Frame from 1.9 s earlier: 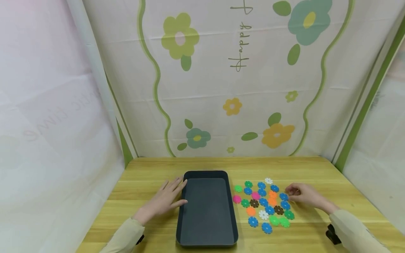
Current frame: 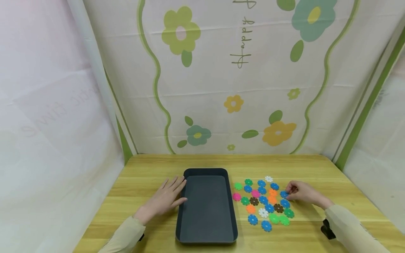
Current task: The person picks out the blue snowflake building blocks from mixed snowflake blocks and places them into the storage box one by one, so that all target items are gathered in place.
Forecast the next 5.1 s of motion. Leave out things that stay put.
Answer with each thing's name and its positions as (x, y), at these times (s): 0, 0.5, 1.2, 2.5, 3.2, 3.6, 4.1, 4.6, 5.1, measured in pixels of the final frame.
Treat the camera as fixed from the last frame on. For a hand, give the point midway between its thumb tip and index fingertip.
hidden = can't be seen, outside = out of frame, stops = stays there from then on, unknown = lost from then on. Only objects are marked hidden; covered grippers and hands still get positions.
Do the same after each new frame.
blue snowflake block: (284, 194) (284, 194) (286, 192) (221, 205) (200, 218) (194, 225) (193, 227) stops
right hand: (288, 198) (287, 198) (289, 192) (223, 204) (201, 217) (195, 223) (195, 226) (198, 220) (216, 209)

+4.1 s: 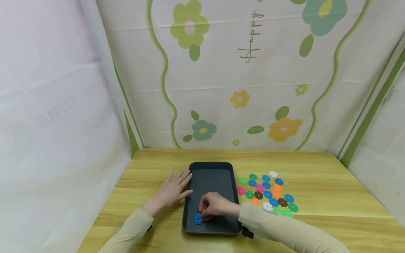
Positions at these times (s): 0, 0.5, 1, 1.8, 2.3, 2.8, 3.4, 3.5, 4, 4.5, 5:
blue snowflake block: (289, 198) (289, 198) (289, 198) (289, 198) (289, 198) (289, 198) (289, 197) (290, 197) (289, 195) (274, 189) (252, 186)
right hand: (201, 217) (204, 212) (222, 202) (269, 188) (290, 193) (294, 199) (294, 200) (294, 199) (293, 194) (278, 189) (254, 186)

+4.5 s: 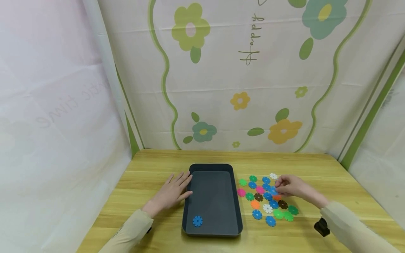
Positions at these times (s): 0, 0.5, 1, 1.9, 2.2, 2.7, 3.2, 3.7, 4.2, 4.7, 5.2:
blue snowflake block: (273, 190) (251, 187) (235, 189) (204, 206) (200, 208) (198, 209) stops
right hand: (277, 191) (254, 188) (238, 189) (205, 204) (200, 207) (199, 207) (199, 208) (200, 208) (201, 208) (198, 208) (200, 205)

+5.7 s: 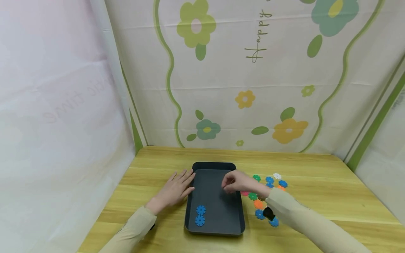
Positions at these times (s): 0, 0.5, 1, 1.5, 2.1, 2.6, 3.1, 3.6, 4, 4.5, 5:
blue snowflake block: (277, 203) (277, 203) (277, 203) (277, 203) (275, 204) (275, 203) (276, 202) (275, 200) (266, 193) (244, 185) (220, 186)
right hand: (224, 191) (253, 188) (274, 196) (281, 205) (280, 208) (278, 208) (280, 204) (277, 199) (268, 193) (246, 183) (223, 184)

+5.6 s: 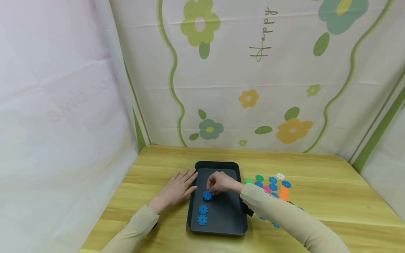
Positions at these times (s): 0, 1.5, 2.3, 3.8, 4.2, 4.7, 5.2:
right hand: (208, 193) (205, 197) (206, 196) (264, 203) (274, 215) (280, 224) (278, 225)

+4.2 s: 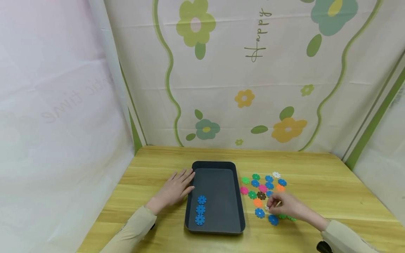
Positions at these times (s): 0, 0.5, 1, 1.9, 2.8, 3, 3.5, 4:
blue snowflake block: (273, 219) (273, 219) (272, 218) (273, 220) (263, 204) (255, 194) (230, 185) (209, 184)
right hand: (270, 213) (276, 222) (275, 223) (276, 222) (266, 204) (258, 194) (232, 184) (212, 184)

